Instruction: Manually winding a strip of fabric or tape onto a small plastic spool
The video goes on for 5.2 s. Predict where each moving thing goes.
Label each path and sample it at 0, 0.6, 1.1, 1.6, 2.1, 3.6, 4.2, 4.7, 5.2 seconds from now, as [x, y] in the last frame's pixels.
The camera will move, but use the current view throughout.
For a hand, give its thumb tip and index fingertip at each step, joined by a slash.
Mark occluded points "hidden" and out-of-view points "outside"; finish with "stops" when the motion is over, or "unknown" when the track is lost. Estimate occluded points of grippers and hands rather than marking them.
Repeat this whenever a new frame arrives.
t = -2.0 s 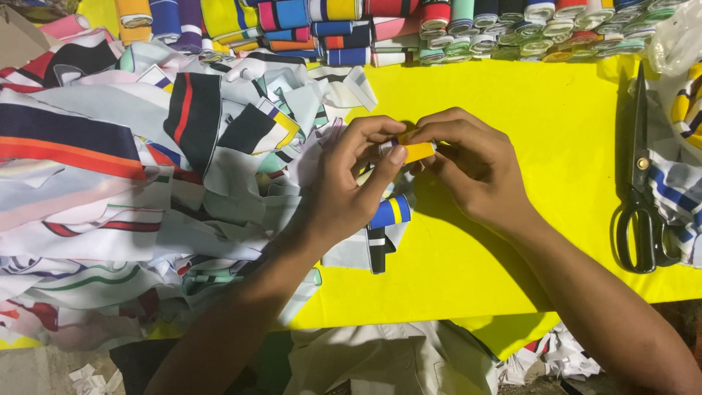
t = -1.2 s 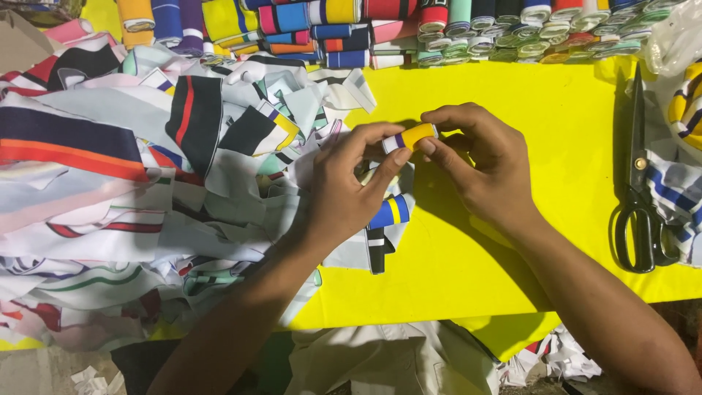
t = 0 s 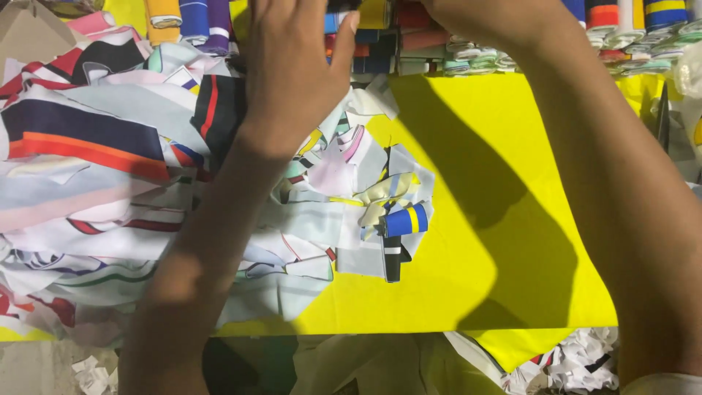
yellow, white and purple fabric roll: [407, 64] [376, 2] outside outside outside stops
black fabric strip with white stripe and pale backing: [387, 256] [387, 256] [387, 256] [387, 256] [387, 256] [524, 188] [458, 209] [472, 165] [450, 178]
left hand: [353, 14]/[332, 1] [349, 25]/outside [352, 32]/outside [356, 41]/outside [401, 183]/[405, 155] [440, 216]/[432, 197] [430, 180]/[448, 164] [437, 200]/[434, 203] [398, 154]/[393, 140]
right hand: [422, 24]/[427, 21] [417, 18]/[419, 21] [396, 3]/[397, 12] unknown

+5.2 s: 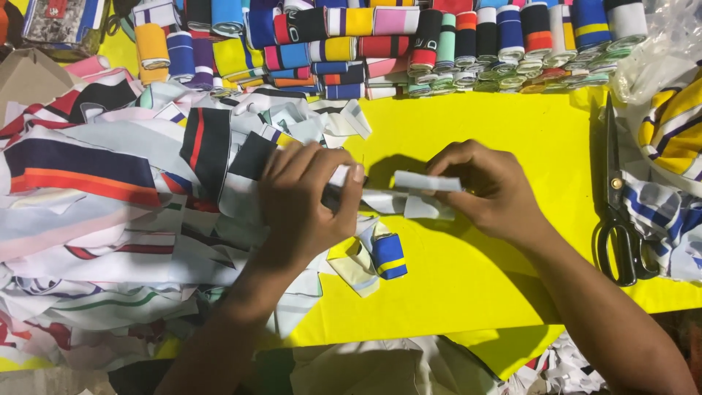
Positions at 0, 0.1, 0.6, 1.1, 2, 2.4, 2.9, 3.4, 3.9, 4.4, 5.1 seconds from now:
black fabric strip with white stripe and pale backing: [415, 192] [418, 198] [411, 196] [409, 190] [406, 191] [403, 190] [402, 190] [401, 188] [402, 186] [403, 194] [400, 184]
left hand: [363, 173]/[359, 161] [381, 188]/[376, 158] [393, 201]/[390, 180] [390, 192]/[393, 178] [374, 188]/[389, 177] [384, 188]/[385, 166] [385, 186]/[390, 175] [385, 186]/[387, 171] [388, 190]/[392, 174] [393, 204]/[395, 185] [388, 189]/[388, 171]
right hand: [437, 190]/[437, 175] [430, 194]/[423, 180] [415, 186]/[404, 181] [415, 197]/[409, 163] [426, 180]/[410, 170] [414, 190]/[405, 169] [415, 188]/[407, 173] [414, 188]/[405, 174] [419, 183]/[406, 167] [423, 189]/[408, 179] [417, 186]/[409, 169]

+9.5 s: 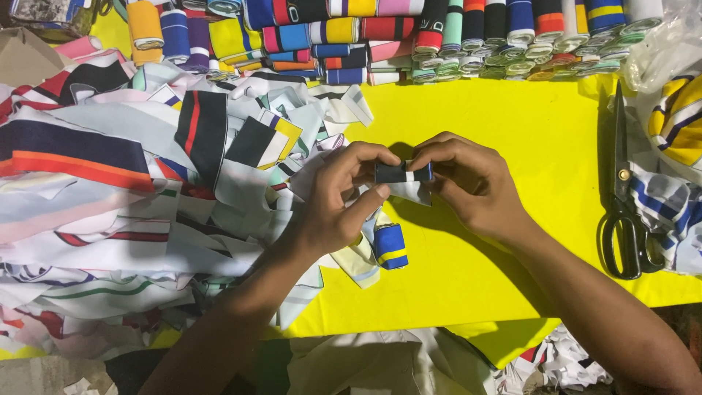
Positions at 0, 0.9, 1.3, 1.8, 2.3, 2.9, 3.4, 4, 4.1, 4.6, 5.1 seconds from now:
black fabric strip with white stripe and pale backing: [404, 177] [402, 170] [401, 170] [404, 175] [401, 174] [400, 166] [395, 167] [418, 170] [438, 160] [441, 133] [404, 162]
left hand: [387, 188]/[392, 161] [395, 177]/[394, 160] [388, 174]/[391, 155] [392, 189]/[398, 167] [396, 183]/[394, 151] [396, 179]/[393, 159] [398, 183]/[386, 139] [409, 199]/[404, 166] [422, 210]/[412, 188] [421, 212]/[418, 174] [380, 173]/[382, 150]
right hand: [428, 180]/[415, 164] [414, 181]/[404, 163] [416, 180]/[408, 162] [429, 180]/[415, 163] [417, 175]/[406, 161] [419, 173]/[409, 153] [421, 171]/[406, 151] [443, 173]/[436, 153] [465, 164]/[462, 145] [460, 130]/[462, 112] [423, 166]/[415, 146]

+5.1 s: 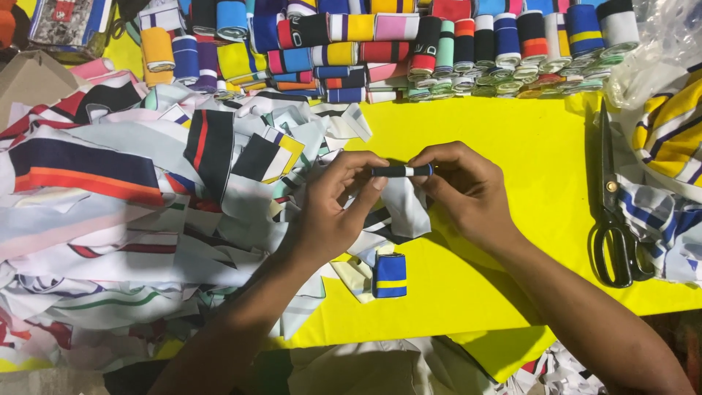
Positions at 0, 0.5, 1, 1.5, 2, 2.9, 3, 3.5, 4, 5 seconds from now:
black fabric strip with white stripe and pale backing: [401, 174] [397, 181] [395, 178] [394, 179] [391, 177] [400, 190] [397, 188] [392, 176] stops
left hand: [379, 185]/[380, 164] [384, 197]/[380, 161] [385, 188]/[388, 168] [390, 196]/[390, 173] [385, 187]/[380, 166] [393, 202]/[397, 178] [390, 194]/[393, 172] [383, 189]/[382, 172] [391, 190]/[388, 170] [384, 182]/[383, 164]
right hand: [419, 179]/[411, 160] [414, 187]/[404, 167] [412, 186]/[399, 165] [411, 189]/[399, 161] [408, 190]/[398, 168] [421, 188]/[408, 170] [422, 189]/[407, 172] [410, 181]/[397, 164] [410, 182]/[399, 164] [409, 190]/[400, 161]

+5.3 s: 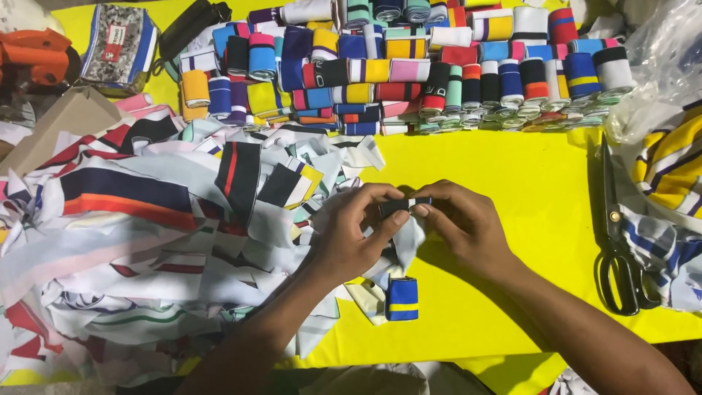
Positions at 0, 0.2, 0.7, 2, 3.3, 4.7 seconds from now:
left hand: [401, 215]/[400, 197] [398, 211]/[399, 200] [398, 215]/[399, 199] [401, 215]/[397, 197] [408, 220]/[397, 178] [402, 220]/[398, 197]
right hand: [423, 213]/[412, 195] [423, 213]/[414, 193] [422, 211]/[411, 194] [421, 216]/[411, 195] [424, 209]/[406, 192] [425, 211]/[422, 185]

